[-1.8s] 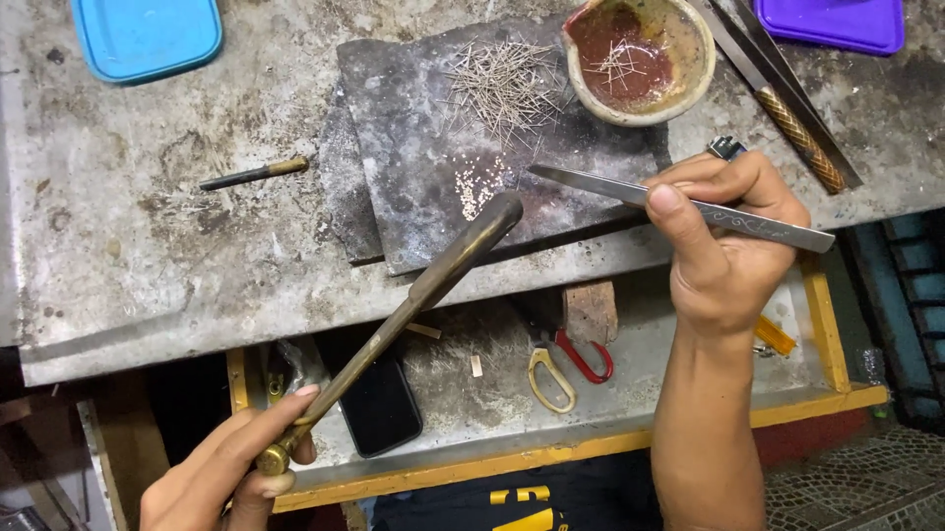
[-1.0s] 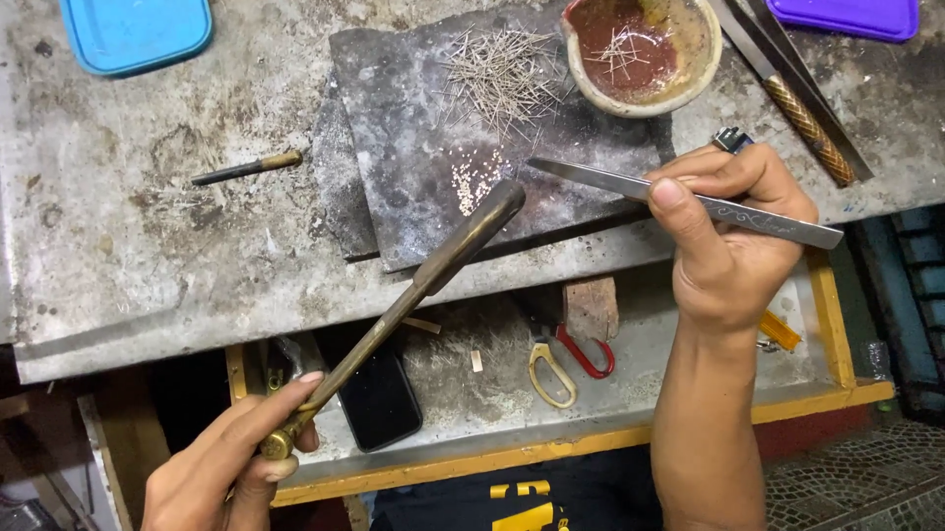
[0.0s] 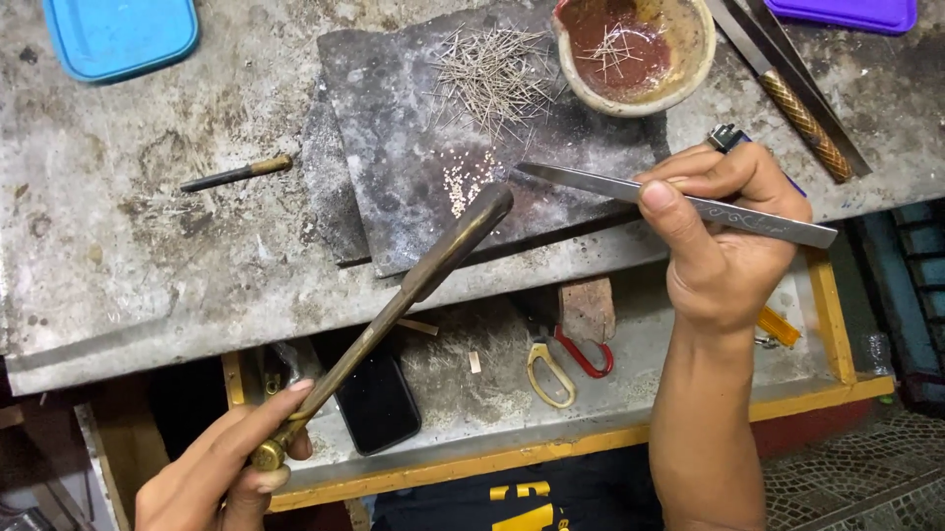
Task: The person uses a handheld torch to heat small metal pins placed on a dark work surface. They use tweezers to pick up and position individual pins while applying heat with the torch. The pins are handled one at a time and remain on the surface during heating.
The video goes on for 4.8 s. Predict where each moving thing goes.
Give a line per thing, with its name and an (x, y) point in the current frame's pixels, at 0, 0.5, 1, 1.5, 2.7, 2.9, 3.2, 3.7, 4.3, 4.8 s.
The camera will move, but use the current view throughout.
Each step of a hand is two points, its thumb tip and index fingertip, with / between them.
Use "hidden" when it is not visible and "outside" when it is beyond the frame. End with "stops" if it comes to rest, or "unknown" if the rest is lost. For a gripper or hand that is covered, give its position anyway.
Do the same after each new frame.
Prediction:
brass handheld torch: (390, 314) (323, 311) (317, 309) (315, 306) (313, 309) (313, 308) (314, 307) (350, 320) (383, 317) (387, 308)
steel tweezers: (678, 202) (767, 135) (698, 170) (657, 153) (747, 207) (738, 191) (741, 175) (774, 163) (684, 194) (678, 190)
left hand: (264, 457)/(304, 385) (233, 512)/(248, 409) (222, 512)/(247, 411) (214, 507)/(250, 410) (232, 518)/(243, 408) (231, 515)/(241, 408) (229, 517)/(241, 412) (233, 505)/(271, 415) (259, 462)/(297, 390) (264, 459)/(303, 381)
right hand: (654, 180)/(686, 196) (748, 108)/(789, 132) (663, 142)/(688, 167) (616, 125)/(648, 145) (721, 179)/(752, 207) (707, 166)/(736, 195) (702, 150)/(741, 174) (713, 133)/(770, 159) (656, 176)/(689, 188) (650, 172)/(685, 187)

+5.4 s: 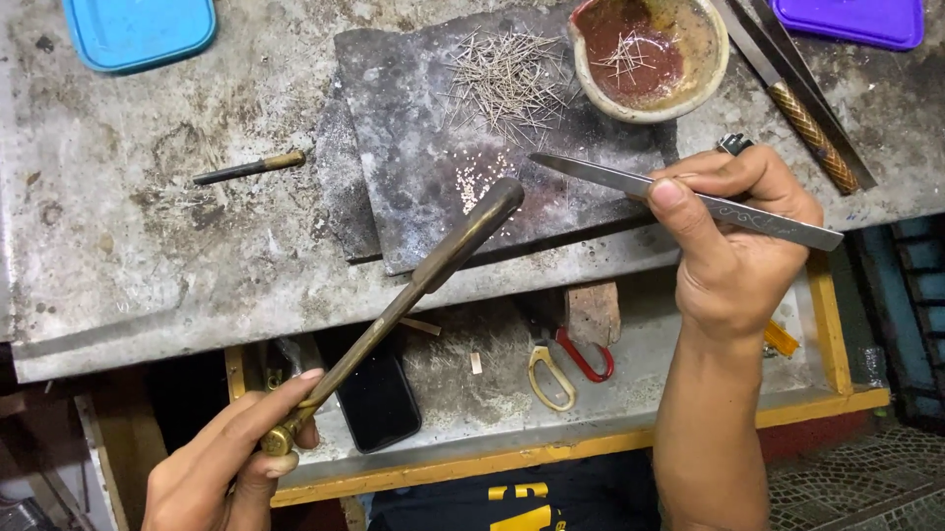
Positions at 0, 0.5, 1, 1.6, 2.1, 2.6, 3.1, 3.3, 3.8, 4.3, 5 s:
brass handheld torch: (400, 307) (400, 307) (399, 305) (398, 305) (379, 305) (337, 305) (346, 312) (346, 312) (343, 338) (341, 323) (340, 309)
steel tweezers: (687, 199) (685, 200) (687, 200) (681, 202) (691, 200) (820, 149) (826, 202) (810, 219) (798, 197) (795, 151) (767, 89)
left hand: (276, 452)/(313, 372) (279, 447)/(314, 372) (277, 448)/(312, 372) (275, 454)/(312, 372) (251, 458)/(292, 385) (219, 496)/(260, 414) (233, 518)/(272, 427) (226, 514)/(271, 425) (207, 513)/(257, 431) (192, 509)/(246, 420) (225, 521)/(258, 422)
right hand: (659, 181)/(693, 195) (658, 181)/(690, 197) (659, 180)/(692, 197) (656, 182)/(689, 199) (669, 181)/(699, 199) (794, 104)/(834, 140) (814, 185)/(844, 206) (766, 210)/(823, 211) (746, 173)/(770, 189) (759, 124)/(787, 161) (677, 100)/(723, 123)

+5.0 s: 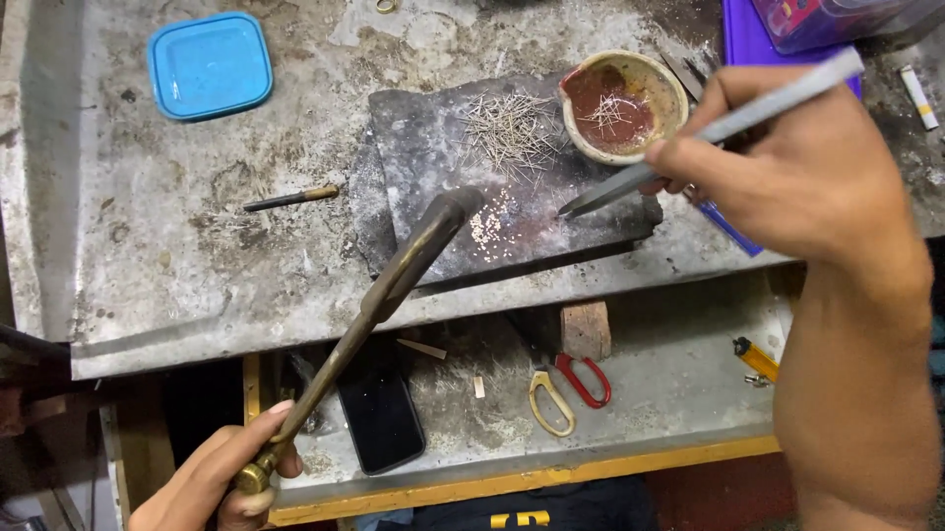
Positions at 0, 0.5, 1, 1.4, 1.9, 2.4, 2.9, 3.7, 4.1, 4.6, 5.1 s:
brass handheld torch: (366, 317) (359, 320) (359, 323) (379, 348) (396, 352) (413, 338) (421, 330) (421, 329) (420, 326) (418, 327) (399, 325)
steel tweezers: (712, 136) (636, 106) (772, 191) (688, 228) (673, 228) (669, 235) (674, 236) (669, 236) (670, 236) (669, 237) (681, 232)
left hand: (257, 503)/(292, 411) (251, 500)/(287, 418) (256, 517)/(287, 423) (269, 513)/(312, 425) (279, 501)/(323, 413) (301, 439)/(341, 391) (312, 426)/(345, 382) (313, 427)/(347, 383) (314, 425)/(346, 380) (310, 419)/(347, 380) (290, 437)/(326, 392)
right hand: (645, 143)/(681, 161) (623, 136)/(649, 146) (712, 174)/(752, 195) (680, 221)/(703, 225) (667, 223)/(683, 224) (661, 225)/(678, 230) (660, 223)/(687, 225) (662, 225)/(687, 226) (658, 226)/(688, 228) (656, 227)/(678, 228) (677, 220)/(704, 224)

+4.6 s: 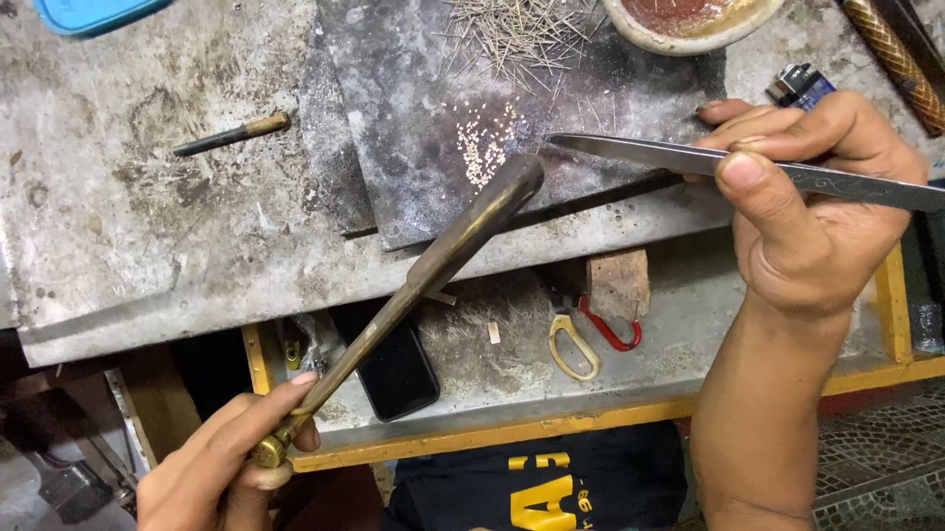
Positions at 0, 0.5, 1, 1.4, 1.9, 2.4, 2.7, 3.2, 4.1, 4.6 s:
brass handheld torch: (399, 304) (376, 300) (282, 266) (296, 271) (363, 289) (416, 309) (411, 309) (391, 322) (393, 311) (397, 308)
steel tweezers: (746, 168) (765, 160) (937, 60) (787, 232) (823, 242) (829, 264) (811, 267) (750, 193) (735, 193) (735, 194)
small metal pin: hidden hidden hidden hidden hidden (582, 171) (560, 192) (550, 132) (540, 144) (537, 147)
left hand: (264, 434)/(311, 378) (245, 452)/(288, 391) (238, 474)/(247, 378) (238, 462)/(249, 377) (256, 487)/(281, 394) (281, 456)/(323, 385) (269, 459)/(317, 387) (255, 468)/(301, 399) (256, 451)/(302, 384) (250, 465)/(303, 380)
right hand: (727, 154)/(761, 153) (763, 143)/(803, 145) (940, 52)/outside (710, 183)/(781, 201) (746, 168)/(796, 194) (807, 247)/(859, 259) (785, 252)/(836, 257) (722, 179)/(772, 190) (705, 180)/(754, 187) (702, 181)/(753, 187)

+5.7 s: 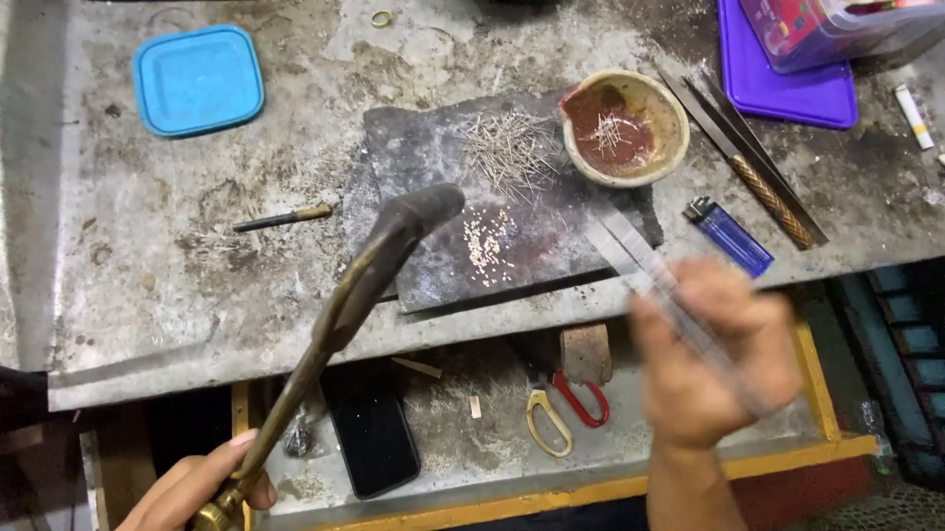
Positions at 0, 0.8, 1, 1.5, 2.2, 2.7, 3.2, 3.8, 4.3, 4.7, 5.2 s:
brass handheld torch: (328, 333) (332, 329) (325, 335) (318, 334) (309, 336) (309, 336) (310, 335) (309, 334) (303, 331) (298, 335) (313, 337)
steel tweezers: (679, 313) (571, 362) (586, 352) (593, 345) (602, 355) (599, 333) (592, 333) (624, 336) (633, 327) (692, 282) (654, 312)
left hand: (255, 525)/(251, 425) (252, 528)/(251, 421) (251, 529)/(248, 423) outside/(246, 422) outside/(247, 427) outside/(244, 427) outside/(245, 428) outside/(251, 426) outside/(249, 425) outside/(243, 428) outside/(255, 427)
right hand: (649, 296)/(698, 289) (541, 349)/(578, 359) (556, 339)/(593, 352) (565, 333)/(603, 345) (563, 337)/(601, 348) (566, 320)/(603, 329) (561, 316)/(599, 330) (591, 323)/(632, 338) (604, 312)/(645, 325) (674, 256)/(701, 284) (609, 278)/(644, 303)

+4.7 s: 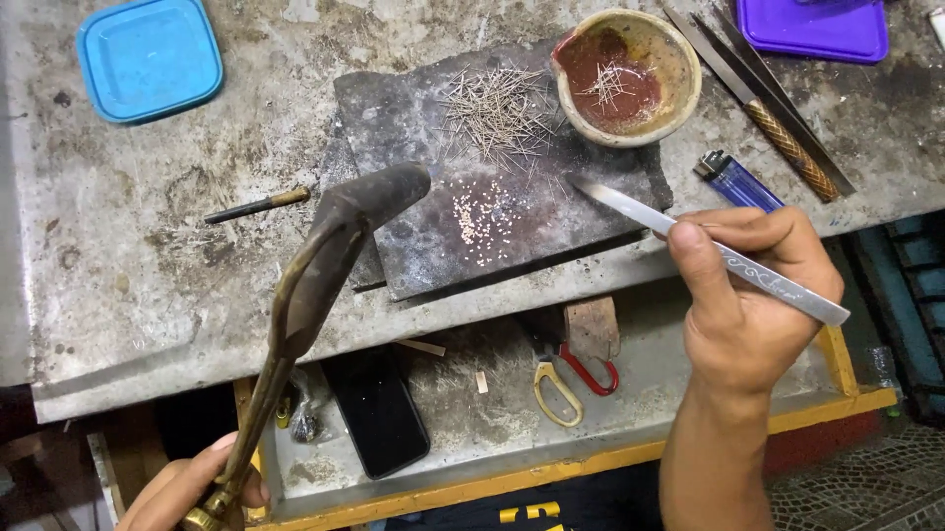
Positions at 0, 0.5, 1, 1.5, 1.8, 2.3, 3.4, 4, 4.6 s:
brass handheld torch: (289, 324) (304, 326) (394, 340) (360, 326) (390, 339) (424, 337) (426, 312) stops
steel tweezers: (707, 248) (666, 287) (707, 287) (657, 291) (691, 290) (698, 289) (704, 225) stops
left hand: outside/(242, 423) outside/(251, 423) (276, 497)/(324, 420) (267, 511)/(282, 419) (278, 510)/(318, 417) (300, 473)/(337, 410) (312, 437)/(346, 378) (316, 432)/(350, 372) (322, 436)/(349, 372)
right hand: (687, 220)/(718, 250) (615, 251)/(654, 277) (681, 260)/(719, 286) (615, 258)/(653, 288) (656, 265)/(694, 283) (701, 285)/(734, 294) (691, 214)/(722, 226) stops

